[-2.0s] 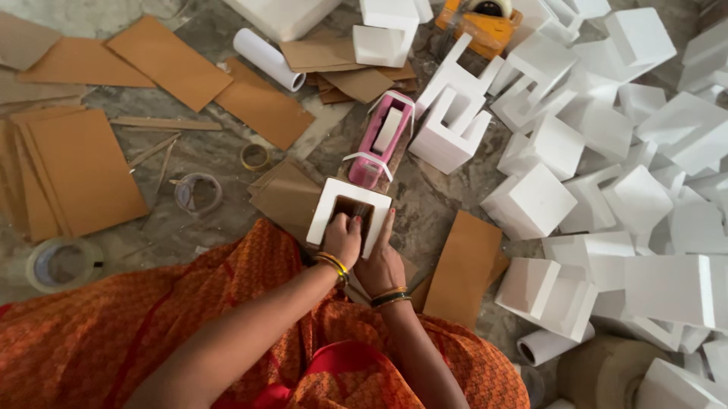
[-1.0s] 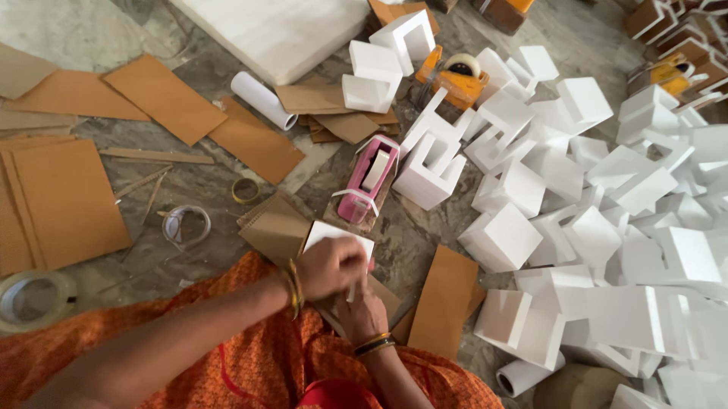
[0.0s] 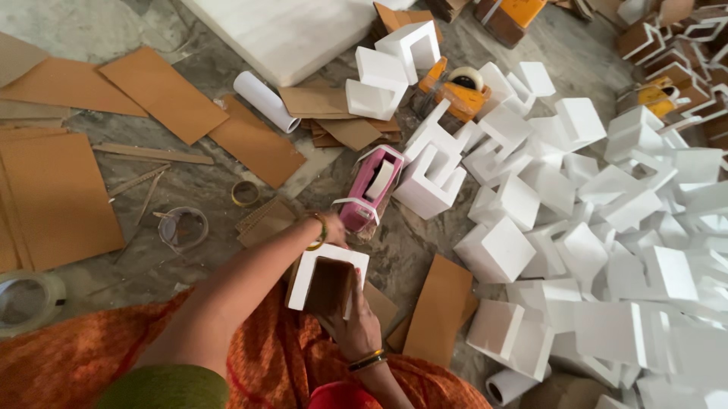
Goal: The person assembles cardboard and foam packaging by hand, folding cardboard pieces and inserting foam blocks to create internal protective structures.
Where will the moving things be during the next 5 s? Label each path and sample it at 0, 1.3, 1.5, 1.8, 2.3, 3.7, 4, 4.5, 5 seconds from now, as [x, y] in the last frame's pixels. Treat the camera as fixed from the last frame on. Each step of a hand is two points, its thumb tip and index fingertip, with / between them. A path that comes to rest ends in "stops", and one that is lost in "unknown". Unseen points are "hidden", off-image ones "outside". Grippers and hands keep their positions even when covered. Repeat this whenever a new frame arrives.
white foam U-block: [511, 339] [511, 339] [511, 339] [524, 355] [369, 274] [346, 272] [342, 264] stops
long tan cardboard strip: [273, 227] [273, 227] [273, 227] [273, 227] [304, 256] [298, 253] [325, 274] [328, 266] [321, 270]
left hand: [346, 252]/[336, 238] [278, 225]/[276, 227] [284, 233]/[285, 233] [268, 224]/[272, 224] [262, 239]/[251, 215] [300, 234]/[290, 228] [326, 253]/[314, 243] [324, 251]/[307, 243] [332, 267]/[318, 238]
right hand: [326, 309]/[364, 268] outside outside [543, 365]/[587, 374] [403, 294]/[419, 267] [357, 294]/[383, 259] [346, 286]/[380, 257] [414, 295]/[408, 298] [377, 280]/[370, 270]

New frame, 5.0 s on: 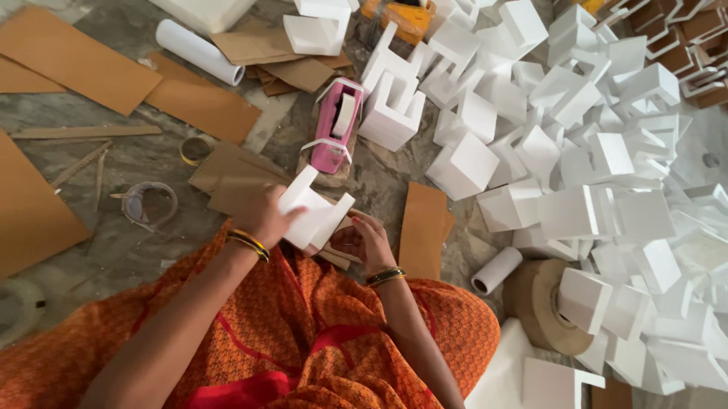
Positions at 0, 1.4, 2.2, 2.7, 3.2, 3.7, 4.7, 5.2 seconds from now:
white foam U-block: [314, 211] [308, 222] [308, 209] [307, 210] [313, 206] [319, 213] [302, 205] [304, 200]
long tan cardboard strip: [298, 218] [276, 208] [276, 208] [276, 208] [276, 208] [276, 208] [306, 211] [291, 242]
orange-brown cardboard strip: [422, 231] [329, 196] [318, 204] [316, 214] [317, 207] [315, 216] [297, 207] [306, 204]
left hand: [307, 214]/[286, 188] [320, 246]/[310, 185] [312, 252]/[303, 178] [310, 252]/[300, 180] [312, 252]/[302, 186] [306, 259]/[298, 180] [284, 236]/[297, 159] [319, 183]/[312, 161]
right hand: [355, 216]/[345, 209] [325, 246]/[348, 199] [298, 235]/[305, 206] [311, 261]/[316, 226] [311, 227]/[305, 219] [372, 194]/[358, 182] [320, 192]/[324, 172] [324, 187]/[327, 169]

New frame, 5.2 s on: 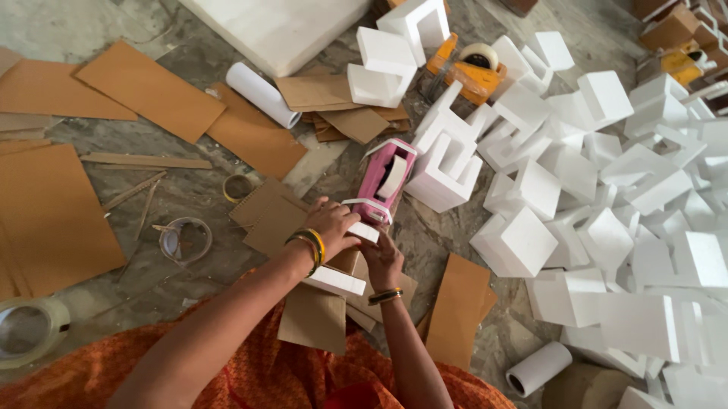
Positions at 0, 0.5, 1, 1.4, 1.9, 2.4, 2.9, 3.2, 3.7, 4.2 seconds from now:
white foam U-block: [342, 257] [343, 263] [345, 258] [344, 259] [341, 270] [340, 269] [343, 272] [349, 285] stops
long tan cardboard strip: [321, 304] [320, 311] [320, 310] [318, 308] [316, 315] [313, 317] [317, 330] [326, 344] [330, 345] [324, 341]
orange-brown cardboard strip: [344, 260] [345, 265] [346, 261] [345, 263] [344, 271] [342, 271] [344, 275] [348, 287] [345, 283] [342, 282]
left hand: [360, 243]/[357, 219] [362, 249]/[355, 228] [358, 245]/[356, 224] [359, 256]/[353, 222] [347, 248]/[352, 235] [354, 260]/[353, 236] [341, 256]/[358, 228] [341, 261]/[352, 247] [354, 189]/[341, 192] [353, 241]/[352, 239]
right hand: [364, 245]/[371, 227] [389, 209]/[386, 208] [368, 264]/[367, 265] [359, 257]/[354, 259] [385, 237]/[379, 238] [369, 237]/[361, 235] [357, 259]/[362, 241] [371, 277]/[383, 252] [360, 270]/[368, 250] [357, 267]/[365, 247]

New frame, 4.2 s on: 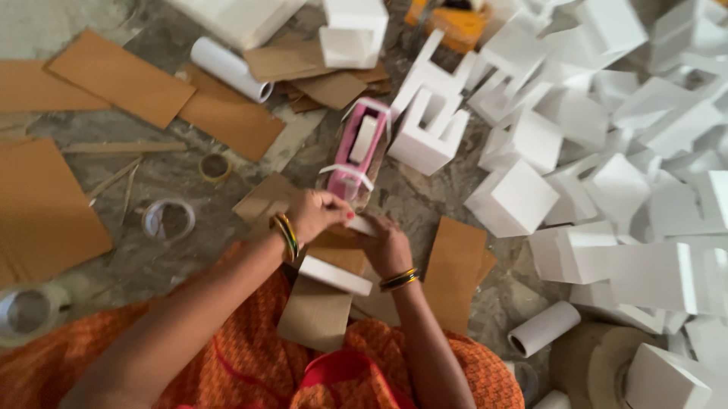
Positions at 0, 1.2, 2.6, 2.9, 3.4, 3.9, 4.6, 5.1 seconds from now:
white foam U-block: [344, 250] [341, 255] [339, 249] [356, 275] [347, 265] [340, 262] [338, 254] [351, 252]
long tan cardboard strip: [316, 307] [314, 307] [325, 270] [349, 278] [347, 267] [331, 277] [322, 272] [335, 278]
orange-brown cardboard strip: [340, 251] [339, 252] [337, 243] [353, 273] [355, 265] [335, 264] [334, 251] [350, 254]
left hand: [350, 210]/[349, 208] [355, 200]/[345, 202] [327, 244]/[312, 197] [323, 253]/[347, 213] [345, 251]/[354, 199] [340, 221]/[333, 217] [359, 169]/[348, 174] [342, 230]/[339, 218]
right hand: [355, 235]/[361, 214] [358, 239]/[363, 217] [378, 246]/[390, 246] [423, 223]/[409, 212] [376, 247]/[375, 221] [348, 246]/[357, 224] [357, 241]/[362, 221] [370, 241]/[374, 223]

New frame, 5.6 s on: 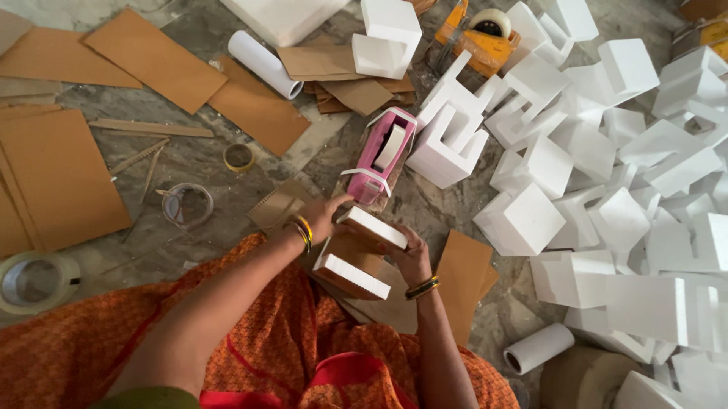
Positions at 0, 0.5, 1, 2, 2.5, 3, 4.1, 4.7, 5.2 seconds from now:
white foam U-block: [362, 252] [361, 257] [355, 264] [350, 245] [348, 243] [346, 241] [342, 247] [364, 237] [371, 234]
long tan cardboard strip: [341, 273] [341, 275] [337, 278] [337, 276] [335, 273] [334, 273] [328, 280] [368, 244] [377, 214]
orange-brown cardboard strip: [358, 251] [357, 254] [351, 264] [356, 249] [353, 247] [350, 248] [348, 250] [367, 244] [370, 236]
left hand: [348, 228]/[350, 191] [371, 201]/[359, 201] [334, 215]/[326, 203] [347, 238]/[365, 207] [368, 238]/[366, 201] [363, 228]/[358, 211] [355, 237]/[357, 215] [341, 247]/[348, 183] [348, 229]/[355, 186]
right hand: [382, 246]/[387, 227] [381, 249]/[387, 231] [371, 250]/[375, 231] [402, 183]/[398, 184] [374, 242]/[370, 247] [395, 209]/[387, 211] [375, 245]/[377, 235] [385, 233]/[390, 211] [401, 179]/[403, 182]

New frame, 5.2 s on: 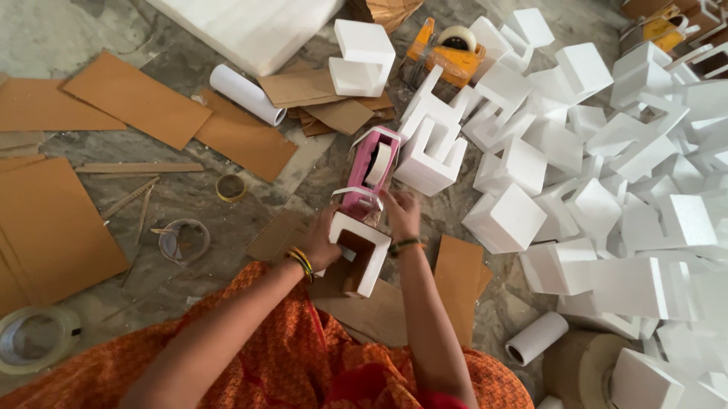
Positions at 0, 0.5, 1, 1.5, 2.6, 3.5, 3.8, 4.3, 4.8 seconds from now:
white foam U-block: [358, 250] [361, 238] [363, 246] [361, 247] [347, 257] [345, 265] [346, 265] [352, 279] [376, 263]
long tan cardboard strip: [362, 229] [362, 219] [364, 219] [362, 217] [346, 230] [320, 254] [317, 259] [361, 249] [344, 254]
orange-brown cardboard strip: [357, 252] [353, 239] [363, 243] [362, 250] [346, 266] [343, 272] [345, 273] [350, 288] [380, 275]
left hand: [335, 247]/[338, 205] [346, 242]/[337, 206] [339, 246]/[336, 208] [335, 248]/[335, 209] [336, 253]/[329, 211] [367, 214]/[355, 217] [356, 232]/[343, 221] [364, 244]/[350, 220] [354, 227]/[343, 217]
right hand: [381, 193]/[383, 195] [371, 233]/[369, 235] [360, 241]/[354, 242] [356, 240]/[348, 233] [361, 281]/[391, 235] [359, 288]/[389, 240] [361, 290]/[388, 250] [362, 304]/[400, 270] [391, 282]/[418, 255]

